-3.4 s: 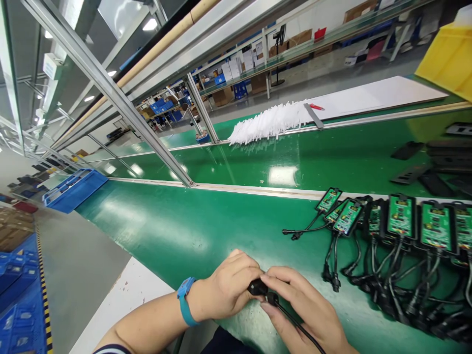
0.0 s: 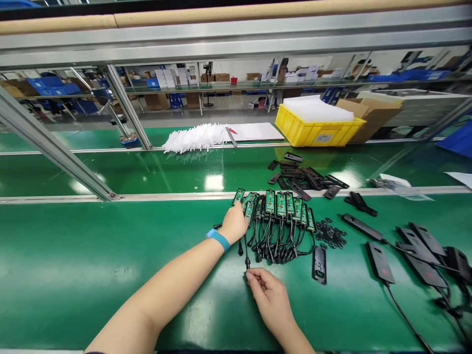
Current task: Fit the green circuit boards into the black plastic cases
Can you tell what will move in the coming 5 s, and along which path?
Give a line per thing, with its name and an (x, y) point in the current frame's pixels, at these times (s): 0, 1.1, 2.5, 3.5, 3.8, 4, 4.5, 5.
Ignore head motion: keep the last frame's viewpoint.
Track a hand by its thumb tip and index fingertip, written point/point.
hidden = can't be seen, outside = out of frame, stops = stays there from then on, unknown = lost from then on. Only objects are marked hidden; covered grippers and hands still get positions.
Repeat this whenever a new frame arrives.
circuit board in black case with cable: (246, 207) (220, 278) (202, 243) (198, 242) stops
black plastic case cover: (319, 264) (319, 264) (319, 262) (303, 279) stops
left hand: (247, 219)/(243, 206) (230, 292)/(228, 283) (205, 259)/(206, 255) (196, 256)/(201, 251) stops
right hand: (248, 274)/(246, 276) (232, 304)/(236, 313) (314, 268)/(329, 269) (321, 246)/(324, 248) (321, 243)/(321, 241) (321, 247)/(324, 250) (311, 277)/(315, 282) (308, 277)/(309, 280)

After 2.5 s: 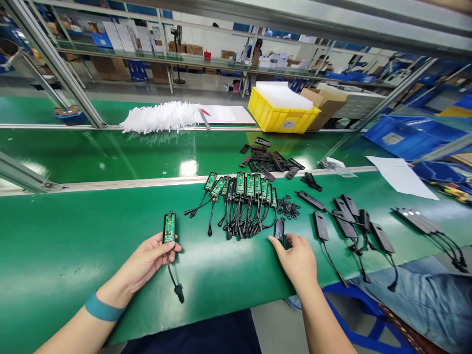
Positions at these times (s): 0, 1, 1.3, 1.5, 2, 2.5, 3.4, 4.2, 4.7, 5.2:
black plastic case cover: (280, 231) (267, 246) (267, 246) (267, 246) (266, 246) (267, 247) (267, 248) (269, 251) stops
left hand: (176, 243)/(177, 239) (166, 241)/(172, 235) stops
right hand: (275, 236)/(287, 235) (282, 218)/(284, 219) (282, 215)/(282, 214) (282, 218)/(284, 221) (273, 244)/(276, 247) (271, 244)/(271, 247) (269, 245)/(272, 247) (271, 249)/(273, 247) stops

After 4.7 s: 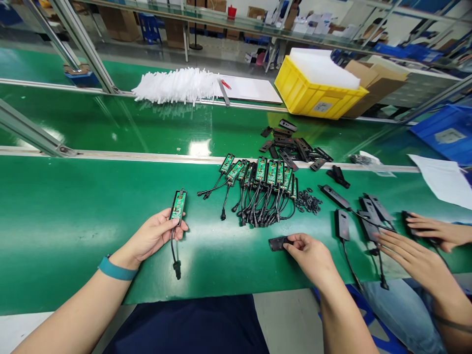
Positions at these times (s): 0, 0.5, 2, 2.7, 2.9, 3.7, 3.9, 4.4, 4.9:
circuit board in black case with cable: (178, 206) (178, 206) (178, 206) (186, 211) (187, 212) (175, 202) (185, 210) stops
black plastic case cover: (280, 243) (282, 243) (287, 241) (283, 244) (268, 245) (188, 212) (190, 216) (186, 215) (185, 215)
left hand: (180, 220)/(183, 216) (180, 220)/(184, 216) (180, 220)/(184, 216) (186, 219)/(189, 221) (187, 220)/(187, 221) (171, 209)/(175, 196) (180, 218)/(186, 203) (181, 220)/(186, 206) (181, 220)/(187, 207)
right hand: (287, 244)/(289, 241) (288, 244)/(288, 242) (295, 235)/(303, 237) (291, 237)/(298, 238) (278, 238)/(281, 237) (198, 205)/(194, 204) (202, 208)/(196, 207) (201, 217)/(192, 209) (199, 216)/(193, 210)

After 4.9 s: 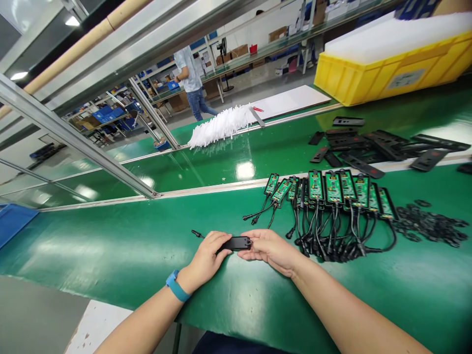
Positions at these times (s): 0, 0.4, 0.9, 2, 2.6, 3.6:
circuit board in black case with cable: (234, 243) (240, 248) (236, 258) (233, 259) (233, 258) (246, 255)
black plastic case cover: (235, 245) (240, 249) (236, 258) (233, 258) (233, 258) (247, 254)
left hand: (231, 251)/(235, 237) (235, 257)/(240, 242) (234, 257)/(231, 259) (236, 274)/(231, 268) (239, 272)/(231, 268) (244, 248)/(249, 274)
right hand: (247, 246)/(240, 240) (241, 241)/(243, 240) (238, 249)/(237, 242) (234, 258)/(241, 261) (234, 256)/(239, 268) (245, 234)/(250, 247)

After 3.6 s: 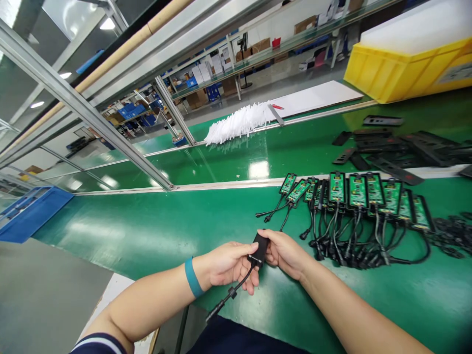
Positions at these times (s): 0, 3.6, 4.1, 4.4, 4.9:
circuit board in black case with cable: (259, 249) outside outside outside outside
left hand: (256, 243)/(260, 268) (259, 222)/(253, 221) (259, 225)/(258, 215) (261, 227)/(260, 218) (261, 225)/(262, 222)

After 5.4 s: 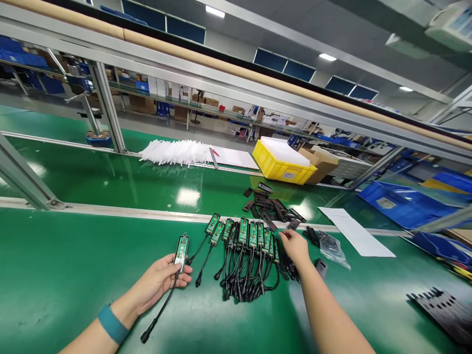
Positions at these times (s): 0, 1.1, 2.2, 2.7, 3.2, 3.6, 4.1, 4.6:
circuit board in black case with cable: (181, 251) (183, 247) (176, 250) (160, 253) (158, 249) (157, 249) (172, 265) (176, 265)
black plastic case cover: hidden hidden (273, 213) (180, 284) (161, 297) stops
black plastic case cover: hidden hidden (276, 214) (237, 252) (182, 306) (179, 303) (187, 296) (186, 296)
stacked black case covers: hidden (268, 208) (277, 214) (250, 249) (215, 292) (213, 295) (210, 298) (210, 298)
left hand: (183, 262)/(186, 261) (185, 254)/(188, 257) (180, 260)/(179, 260) (170, 263)/(167, 261) (164, 266)/(159, 262) (161, 262)/(160, 262) (170, 283)/(166, 274) (172, 281)/(168, 276)
right hand: (280, 233)/(281, 233) (260, 210)/(267, 203) (274, 218)/(272, 209) (193, 302)/(177, 292) (207, 296)/(211, 275) (184, 320)/(188, 298) (190, 313)/(188, 303) (281, 278)/(285, 275)

